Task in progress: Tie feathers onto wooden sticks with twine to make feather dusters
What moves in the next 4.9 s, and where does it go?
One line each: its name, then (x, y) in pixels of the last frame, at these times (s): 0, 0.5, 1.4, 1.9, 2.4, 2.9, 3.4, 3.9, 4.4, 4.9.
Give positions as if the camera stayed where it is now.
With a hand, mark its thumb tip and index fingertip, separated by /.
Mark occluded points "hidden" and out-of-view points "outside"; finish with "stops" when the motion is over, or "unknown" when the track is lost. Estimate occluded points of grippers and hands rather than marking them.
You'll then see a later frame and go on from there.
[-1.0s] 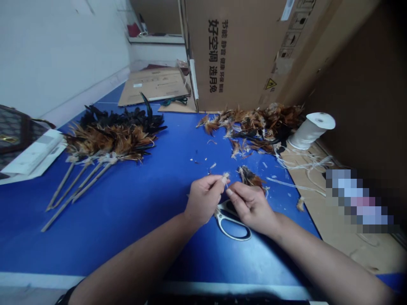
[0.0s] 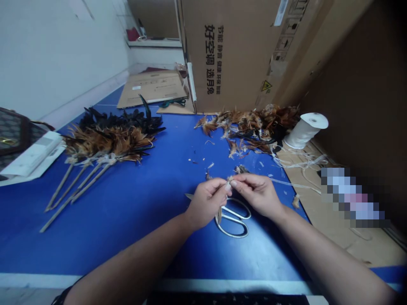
slim brown feather bundle: (223, 202) (229, 202) (235, 204) (234, 203) (235, 204) (234, 202) (235, 203) (236, 219) (236, 225) (236, 216)
left hand: (232, 184)/(230, 194) (226, 189)/(236, 187) (227, 192)/(238, 187) (226, 190)/(231, 190) (229, 194)/(239, 188) (224, 182)/(226, 184) (226, 180)/(227, 183) (238, 194)/(232, 195) (241, 197)/(236, 202) (236, 191)/(231, 193)
right hand: (231, 184)/(227, 182) (233, 180)/(232, 185) (229, 185)/(234, 189) (229, 185)/(233, 189) (228, 184)/(233, 188) (230, 180)/(232, 187) (232, 182)/(231, 189) (243, 188)/(240, 191) (240, 181)/(234, 180) (236, 191)/(233, 189)

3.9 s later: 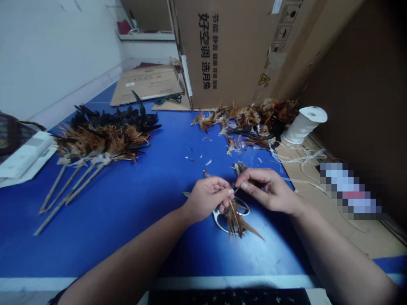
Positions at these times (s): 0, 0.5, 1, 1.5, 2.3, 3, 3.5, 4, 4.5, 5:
slim brown feather bundle: (234, 216) (235, 222) (234, 214) (233, 208) (231, 208) (232, 207) (230, 208) (220, 196) (224, 185) (222, 189)
left hand: (236, 191)/(231, 192) (239, 194)/(234, 199) (234, 188)/(229, 190) (230, 186)/(223, 186) (230, 186)/(222, 188) (231, 185)/(224, 188) (229, 189)/(220, 188) (228, 187)/(222, 187) (227, 183)/(223, 185) (227, 182)/(220, 183)
right hand: (241, 185)/(238, 188) (237, 178)/(232, 177) (234, 188)/(231, 186) (233, 192)/(231, 194) (233, 191)/(231, 188) (232, 189)/(233, 190) (230, 187)/(228, 185) (228, 186)/(230, 186) (226, 185)/(226, 182) (230, 183)/(227, 183)

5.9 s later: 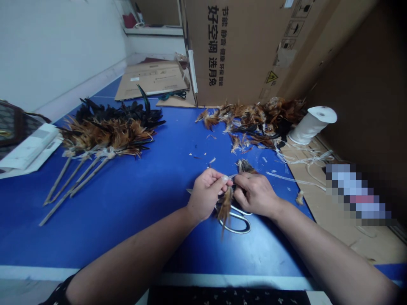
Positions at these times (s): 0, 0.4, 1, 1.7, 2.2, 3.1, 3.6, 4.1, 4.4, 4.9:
slim brown feather bundle: (225, 203) (224, 204) (227, 206) (229, 213) (233, 204) (231, 208) (231, 186) (234, 187) (233, 190) (230, 190)
left hand: (228, 177)/(225, 181) (225, 177)/(220, 179) (232, 188)/(229, 185) (235, 193)/(233, 193) (234, 187)/(229, 187) (232, 190)/(230, 193) (227, 184)/(228, 192) (231, 188)/(236, 191) (232, 188)/(236, 189) (230, 181)/(229, 183)
right hand: (237, 188)/(238, 191) (235, 187)/(237, 191) (236, 186)/(235, 189) (239, 191)/(228, 182) (245, 182)/(238, 186) (236, 184)/(230, 185) (233, 183)/(233, 184) (237, 185)/(233, 184) (238, 187)/(237, 187) (240, 182)/(240, 183)

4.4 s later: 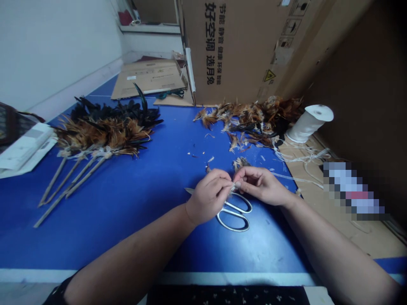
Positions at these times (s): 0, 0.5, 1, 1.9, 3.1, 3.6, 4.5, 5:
slim brown feather bundle: (231, 188) (229, 188) (226, 184) (217, 193) (211, 182) (208, 174) (187, 155) (186, 152)
short piece of white twine: hidden hidden hidden hidden (228, 168) (224, 168) (212, 164) (209, 165)
left hand: (230, 186)/(235, 187) (229, 179)/(228, 181) (227, 175)/(223, 178) (231, 176)/(227, 178) (224, 169)/(219, 167) (216, 165)/(212, 162) (190, 154)/(194, 147) (189, 151)/(189, 146)
right hand: (236, 185)/(236, 185) (238, 180)/(238, 181) (239, 178)/(237, 177) (234, 182)/(229, 171) (239, 172)/(238, 178) (236, 182)/(235, 176) (225, 206)/(228, 194) (220, 196)/(218, 206)

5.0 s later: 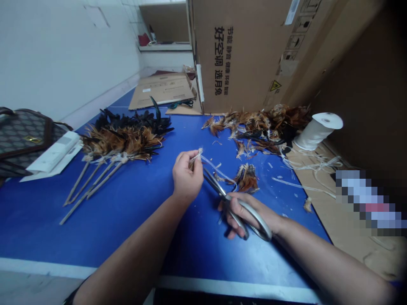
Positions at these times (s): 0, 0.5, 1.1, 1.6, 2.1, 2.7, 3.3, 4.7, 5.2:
slim brown feather bundle: (195, 158) (204, 164) (215, 172) (215, 171) (195, 159) (167, 168) (169, 166) stops
silver scissors: (234, 207) (234, 198) (235, 197) (234, 196) (248, 186) (276, 172) (277, 175) (280, 177) (280, 177)
short piece of white twine: (218, 171) (220, 194) (222, 225) stops
small dark feather: (220, 179) (220, 179) (220, 179) (220, 179) (220, 179) (220, 179) hidden (239, 179) (234, 170)
right hand: (229, 201)/(226, 212) (236, 187)/(221, 203) (236, 185)/(224, 200) (234, 185)/(225, 201) (237, 184)/(237, 192) (270, 173)/(284, 172) (276, 181)/(284, 178) (248, 176)/(263, 181) (252, 176)/(256, 181)

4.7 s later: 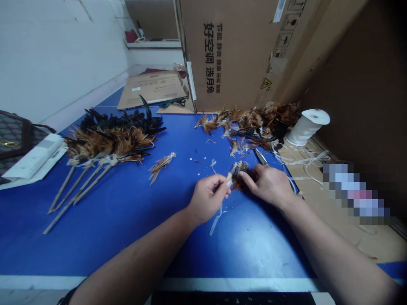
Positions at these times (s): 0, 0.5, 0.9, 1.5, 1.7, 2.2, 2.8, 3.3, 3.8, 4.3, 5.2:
thick brown feather tuft: (241, 174) (242, 171) (224, 178) (222, 187) (225, 187) (228, 187) (225, 196) (225, 196) (225, 189) (215, 187) (222, 190)
small dark feather: (231, 176) (225, 167) stops
left hand: (230, 182)/(230, 189) (227, 175)/(226, 179) (227, 174)/(227, 180) (227, 176)/(228, 178) (231, 179)/(231, 182) (233, 182)/(232, 191) (234, 182)/(231, 191) (234, 181)/(232, 191) (232, 180)/(232, 188) (222, 173)/(224, 177) (232, 179)/(229, 188)
right hand: (241, 173)/(256, 177) (245, 172)/(250, 178) (229, 185)/(233, 192) (231, 184)/(234, 188) (234, 177)/(232, 177) (232, 180)/(229, 180) (234, 188)/(223, 177) (233, 188)/(223, 176) (235, 180)/(229, 177) (259, 160)/(258, 160) (234, 183)/(230, 180)

